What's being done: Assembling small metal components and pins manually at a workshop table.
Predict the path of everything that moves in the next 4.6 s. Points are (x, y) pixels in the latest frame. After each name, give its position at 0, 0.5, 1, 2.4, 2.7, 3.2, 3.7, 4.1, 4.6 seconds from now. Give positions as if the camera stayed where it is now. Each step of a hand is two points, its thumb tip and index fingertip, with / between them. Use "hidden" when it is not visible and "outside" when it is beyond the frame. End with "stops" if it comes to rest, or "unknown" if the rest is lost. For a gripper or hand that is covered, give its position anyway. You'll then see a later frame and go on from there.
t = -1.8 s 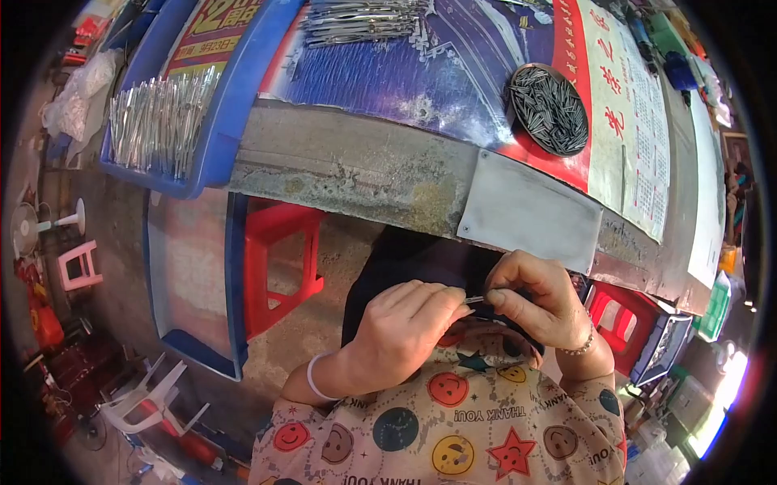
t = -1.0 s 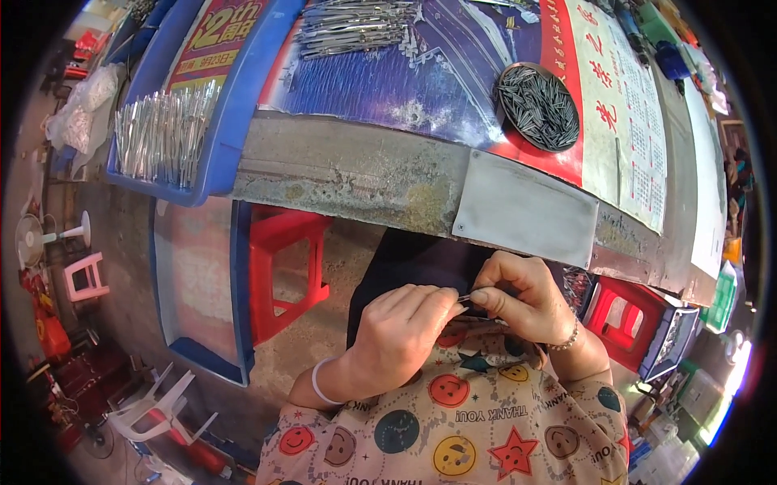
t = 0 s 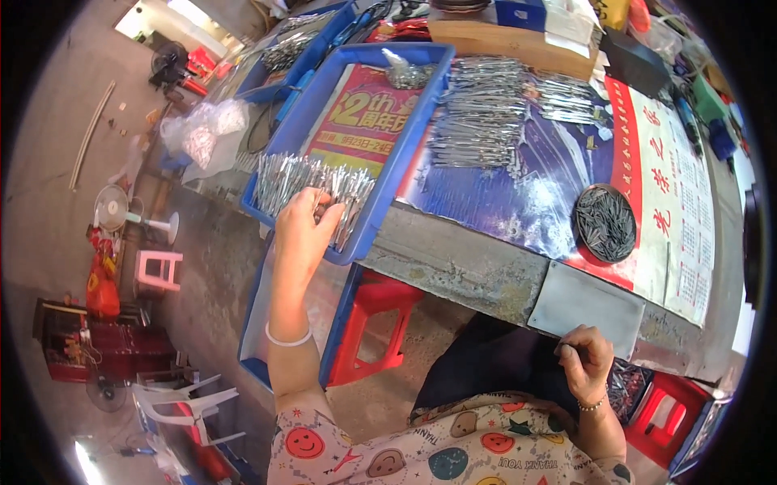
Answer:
slim silver metal component: hidden hidden (507, 363) (517, 375) (527, 375) (530, 380) (530, 380) (530, 382) (532, 393)
small dark metal pin: hidden hidden hidden hidden (571, 344) (566, 367) (562, 368) (552, 380) hidden
left hand: (338, 205)/(325, 202) (312, 202)/(301, 203) (512, 375)/(505, 360) (521, 381)/(521, 370) (531, 381)/(531, 369) (530, 383)/(535, 372) (529, 385)/(533, 374) (522, 388)/(528, 376) (524, 400)/(533, 385)
right hand: (565, 346)/(569, 346) (575, 342)/(581, 335) (618, 228)/(620, 222) (619, 244)/(621, 237) (575, 344)/(574, 339) (571, 369)/(567, 363) (570, 369)/(568, 361) (568, 380)/(568, 371) (552, 388)/(554, 378)

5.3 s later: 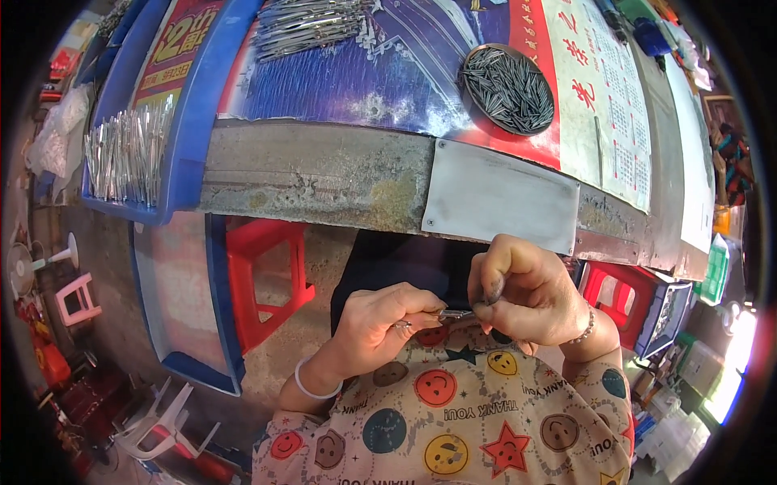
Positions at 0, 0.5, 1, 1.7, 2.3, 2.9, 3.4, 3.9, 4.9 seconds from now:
slim silver metal component: (444, 315) (444, 323) (437, 299) (450, 304) (457, 291) (466, 279) (437, 26) outside hidden
left hand: (433, 317)/(435, 304) (427, 333)/(434, 321) (426, 314)/(429, 300) (444, 317)/(440, 306) (441, 306)/(447, 296) (453, 294)/(456, 284) (439, 38)/(431, 24) outside outside
right hand: (485, 313)/(489, 296) (483, 325)/(479, 311) (478, 302)/(479, 286) (481, 287)/(489, 282) (482, 270)/(489, 275) (493, 258)/(494, 264) (570, 221)/(578, 215) (559, 225)/(571, 217) (562, 229)/(577, 217)

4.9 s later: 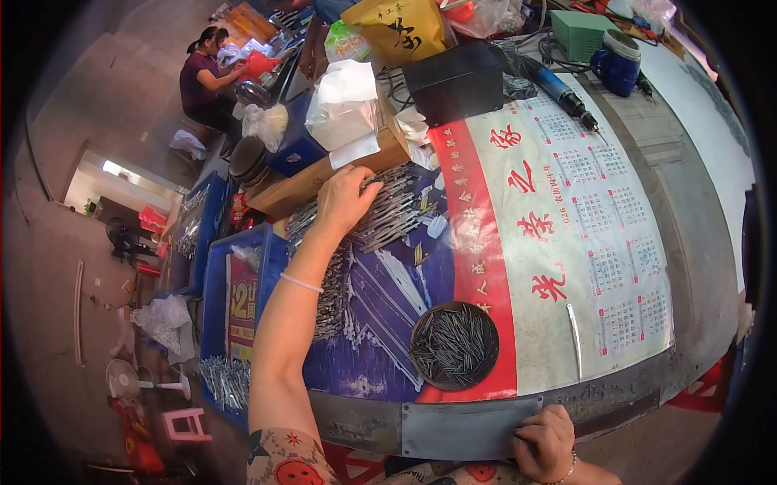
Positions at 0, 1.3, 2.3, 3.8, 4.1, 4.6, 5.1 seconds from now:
left hand: (374, 183)/(367, 175) (347, 222)/(350, 219) (367, 186)/(369, 185) (264, 453)/(260, 449) (240, 427)/(235, 421) (236, 399)/(226, 391) (257, 397)/(249, 392)
right hand: (518, 439)/(523, 434) (520, 426)/(524, 425) (513, 436)/(518, 433) (540, 402)/(543, 402) (553, 390)/(556, 390) (558, 387)/(560, 387) (549, 395)/(552, 395)

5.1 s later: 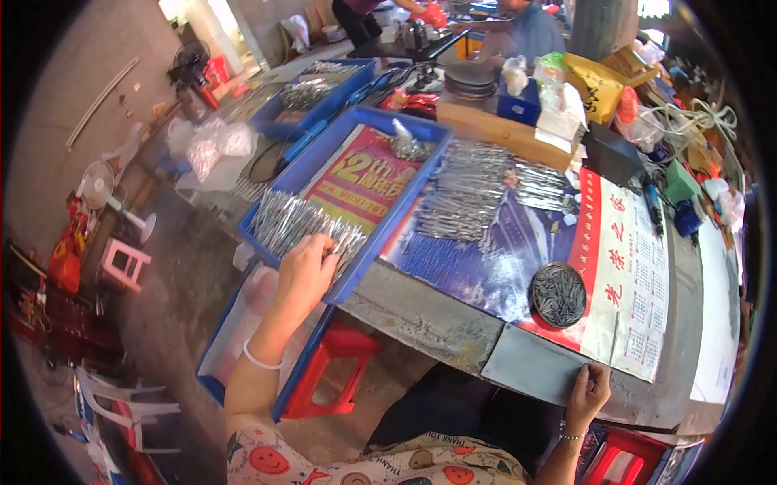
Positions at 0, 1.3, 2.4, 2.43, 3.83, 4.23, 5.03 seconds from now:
slim silver metal component: hidden (455, 401) (473, 406) (472, 407) (473, 398) (476, 406) (486, 417)
small dark metal pin: hidden hidden hidden hidden (491, 402) (506, 393) (513, 404)
left hand: (334, 257)/(329, 247) (443, 413)/(454, 385) (464, 415)/(477, 399) (464, 415)/(477, 400) (469, 405)/(475, 397) (471, 414)/(476, 405) (481, 423)/(484, 415)
right hand: (589, 368)/(590, 370) (568, 308)/(571, 290) (566, 287)/(563, 280) (568, 287)/(565, 280) (497, 415)/(498, 405) (514, 395)/(513, 394) (521, 402)/(522, 401)

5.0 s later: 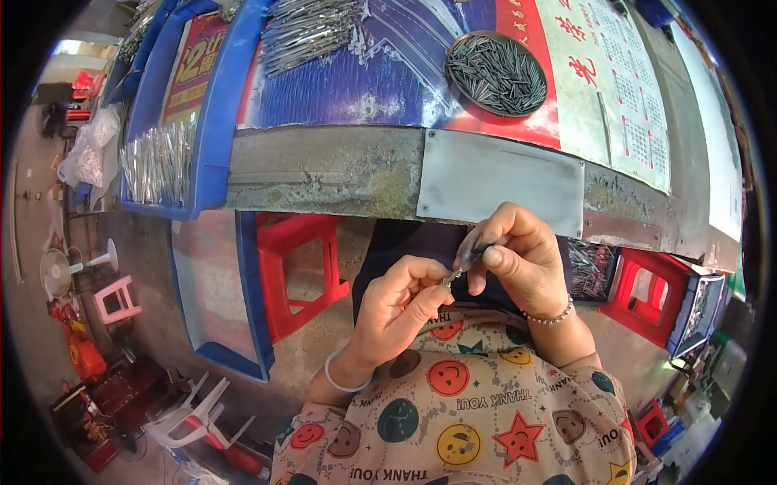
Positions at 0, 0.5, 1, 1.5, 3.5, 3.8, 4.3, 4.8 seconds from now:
slim silver metal component: (447, 280) (450, 280) (439, 276) (447, 282) (413, 276) (419, 277) (426, 280) (432, 257)
small dark metal pin: (476, 255) (476, 257) (479, 253) (471, 272) hidden hidden hidden hidden
left hand: (440, 291)/(443, 276) (443, 291)/(446, 276) (432, 288)/(434, 273) (438, 290)/(439, 279) (397, 290)/(395, 269) (397, 291)/(400, 268) (404, 295)/(408, 272) (413, 266)/(414, 247)
right hand: (487, 250)/(489, 246) (485, 247)/(482, 250) (484, 255)/(484, 252) (478, 277)/(471, 265) (433, 272)/(439, 266) (437, 269)/(447, 270) (441, 273)/(453, 278) (498, 244)/(498, 241)

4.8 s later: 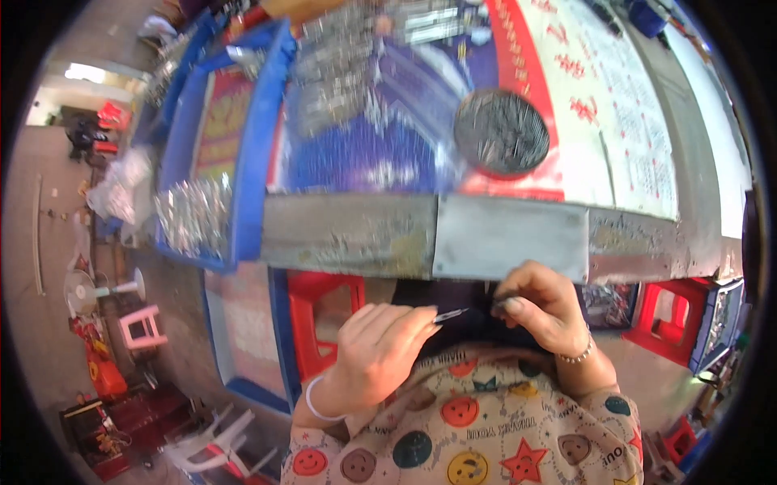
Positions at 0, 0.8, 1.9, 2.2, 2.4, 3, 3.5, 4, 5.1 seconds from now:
slim silver metal component: hidden hidden hidden hidden hidden hidden (347, 329) (400, 344) (457, 346)
left hand: (429, 324)/(429, 309) (421, 6)/(421, 2) (221, 235)/(211, 222) (194, 254)/(189, 244) (205, 229)/(196, 219) (198, 222)/(187, 223) (363, 336)/(333, 332) (408, 357)/(398, 341) (465, 356)/(465, 338)
right hand: (506, 301)/(506, 297) (574, 258)/(585, 246) (578, 234)/(581, 229) (579, 229)/(582, 223) (583, 231)/(586, 226) (575, 239)/(580, 239) (563, 231)/(568, 221) (508, 135)/(502, 122) (526, 166)/(544, 174)

